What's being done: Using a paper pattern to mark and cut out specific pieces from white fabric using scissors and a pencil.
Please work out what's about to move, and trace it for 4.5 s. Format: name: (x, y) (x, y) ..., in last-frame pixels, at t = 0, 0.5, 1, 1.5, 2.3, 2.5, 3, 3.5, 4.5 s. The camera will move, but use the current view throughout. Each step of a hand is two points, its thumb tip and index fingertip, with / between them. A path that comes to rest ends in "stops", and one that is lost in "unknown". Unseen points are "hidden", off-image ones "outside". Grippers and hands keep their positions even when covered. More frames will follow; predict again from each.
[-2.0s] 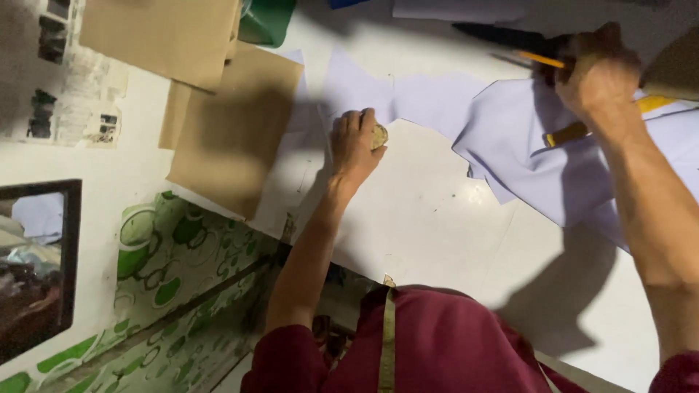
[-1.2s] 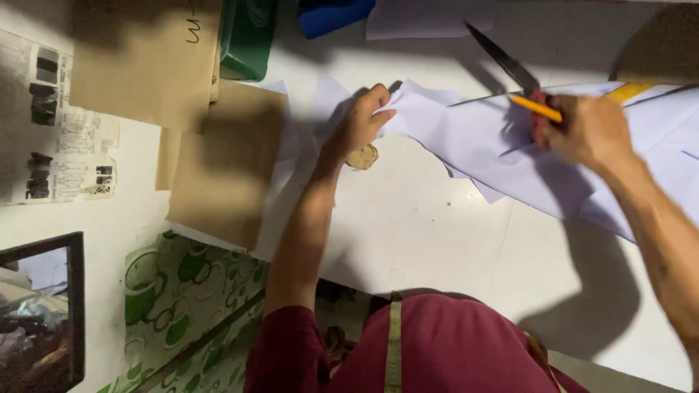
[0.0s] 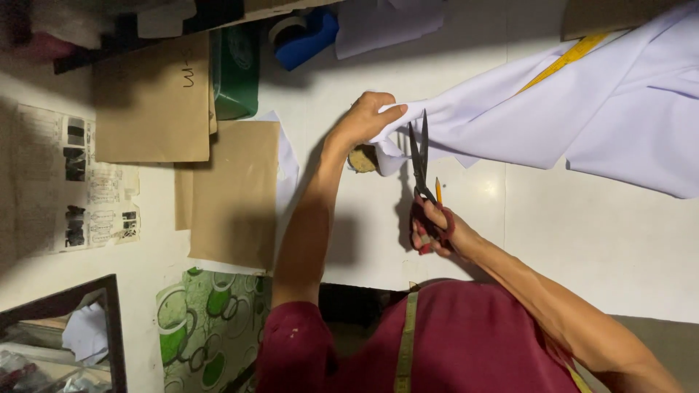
red-handled scissors: (422, 191) (412, 188) (420, 167) (474, 179) (519, 92) (493, 51) (465, 43) (463, 53) (463, 53)
orange pencil: (439, 194) (432, 192) (444, 177) (498, 185) (530, 88) (496, 48) (432, 53) (409, 90) (409, 90)
large white fabric: (579, 115) (578, 110) (575, 112) (659, 109) (659, 109) (659, 109) (659, 109) (663, 115) (600, 225)
white fabric scrap: hidden hidden (391, 140) (310, 98) hidden hidden hidden hidden hidden
dark metal ring weight: hidden hidden hidden hidden outside outside outside outside (630, 75)
left hand: (401, 110)/(396, 121) (396, 98)/(399, 109) (394, 110)/(397, 120) (266, 64)/(281, 69) (393, 321)/(389, 312) (388, 324)/(384, 325) (529, 168)/(526, 147) (555, 129)/(561, 125) (454, 238)/(473, 226)
right hand: (423, 196)/(417, 230) (420, 190)/(405, 222) (414, 181)/(414, 210) (458, 201)/(486, 211) (515, 120)/(525, 136) (489, 68)/(497, 82) (467, 68)/(482, 60) outside (582, 85)/(615, 44)

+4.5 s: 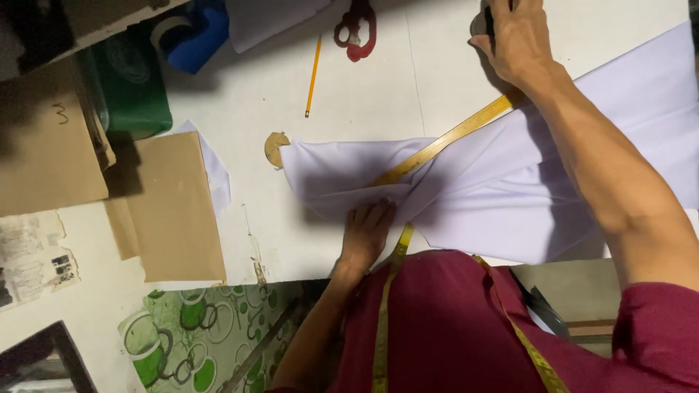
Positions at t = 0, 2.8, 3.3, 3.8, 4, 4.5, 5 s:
large white fabric: (502, 186) (333, 288) (351, 388) (408, 284) (418, 265) (441, 245) (404, 244)
dark metal ring weight: (500, 27) (501, 7) stops
yellow ruler: (450, 138) (450, 138) (450, 138) (450, 138) (450, 138) (527, 87) outside
left hand: (379, 219)/(393, 204) (108, 236)/(50, 245) (24, 280)/(15, 276) (26, 371)/(37, 351) outside/(47, 372) outside outside/(97, 378)

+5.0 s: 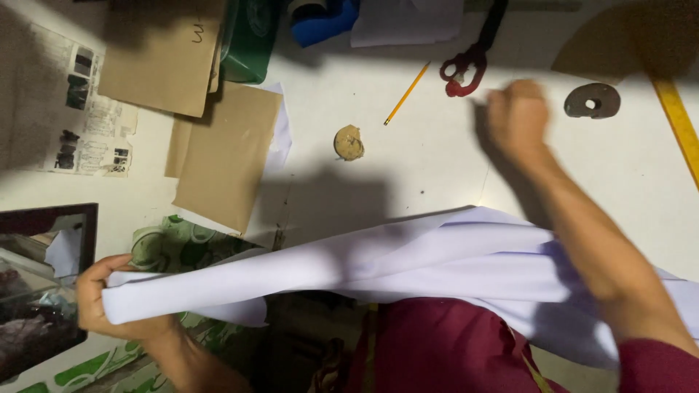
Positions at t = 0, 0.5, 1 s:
orange pencil: (406, 94) (356, 93) (378, 152)
round tan fabric weight: (348, 143) (348, 143) (396, 149)
large white fabric: (437, 260) (399, 254) (416, 247)
left hand: (119, 271)/(128, 257) (152, 273)/(156, 259) (158, 226)/(164, 212)
right hand: (498, 93)/(513, 97) (382, 111)/(383, 100) (389, 156)/(397, 140)

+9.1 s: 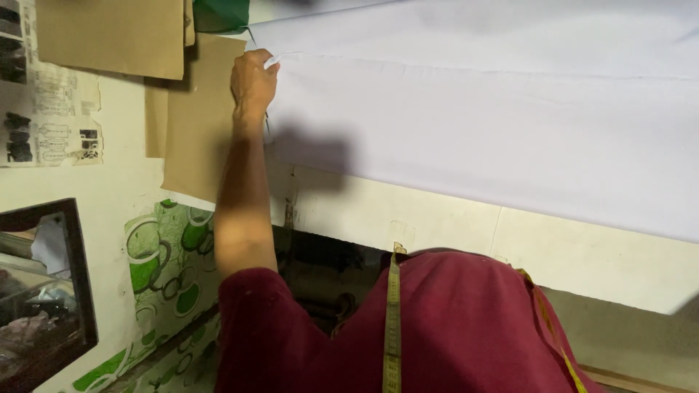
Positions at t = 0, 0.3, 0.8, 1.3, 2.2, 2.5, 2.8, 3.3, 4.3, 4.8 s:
orange pencil: hidden hidden (536, 136) (588, 156) (591, 161) (592, 161) (597, 152) (633, 99) hidden hidden
large white fabric: (481, 109) (481, 106) (463, 115) (469, 110) (497, 113) (474, 121) (479, 116) (498, 120) (486, 116) (486, 116)
left hand: (275, 66)/(271, 64) (277, 64)/(274, 60) (391, 124)/(379, 87) (407, 120)/(392, 86) outside (433, 150)/(414, 114) (366, 144)/(345, 117) (361, 128)/(345, 112) (366, 108)/(343, 81) (370, 107)/(349, 79)

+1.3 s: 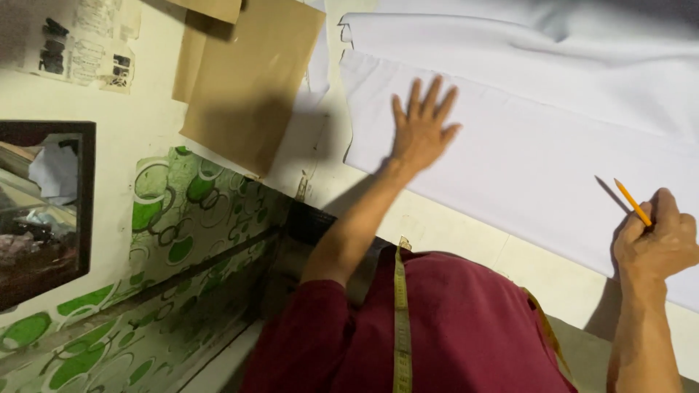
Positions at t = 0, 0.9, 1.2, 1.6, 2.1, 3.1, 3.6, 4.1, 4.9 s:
orange pencil: (633, 204) (636, 210) (636, 210) (644, 202) (693, 158) hidden hidden outside (484, 209)
large white fabric: (513, 131) (545, 141) (516, 144) (524, 140) (546, 149) (535, 142) stops
curved brown paper pattern: hidden hidden hidden hidden hidden outside outside (684, 87) (467, 177)
left hand: (460, 128)/(454, 90) outside (480, 165)/(471, 124) (413, 143)/(399, 112) (413, 126)/(400, 106) (422, 107)/(407, 74) (425, 107)/(414, 74) (413, 114)/(400, 82) (399, 108)/(424, 115)
right hand: (648, 212)/(651, 203) (657, 218)/(657, 208) (651, 218)/(649, 225) (655, 215)/(658, 207) (686, 180)/outside unknown

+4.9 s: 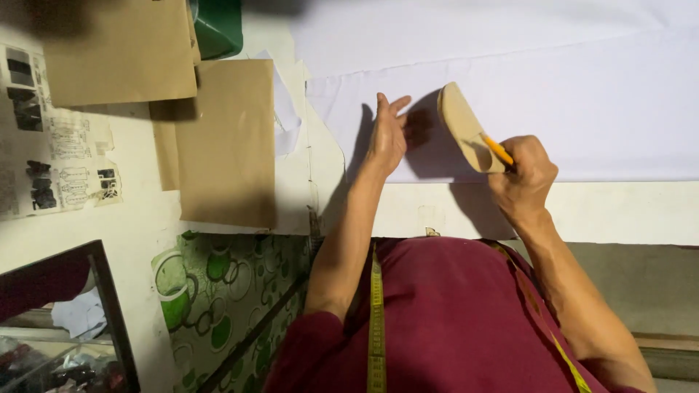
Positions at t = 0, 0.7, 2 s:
orange pencil: (498, 151) (557, 116) (507, 142)
curved brown paper pattern: (467, 129) (475, 108) (449, 115)
left hand: (376, 96)/(401, 95) (397, 121)/(402, 107) (396, 109)/(394, 80)
right hand: (502, 144)/(506, 153) (491, 141)/(516, 141) (495, 163)/(506, 177)

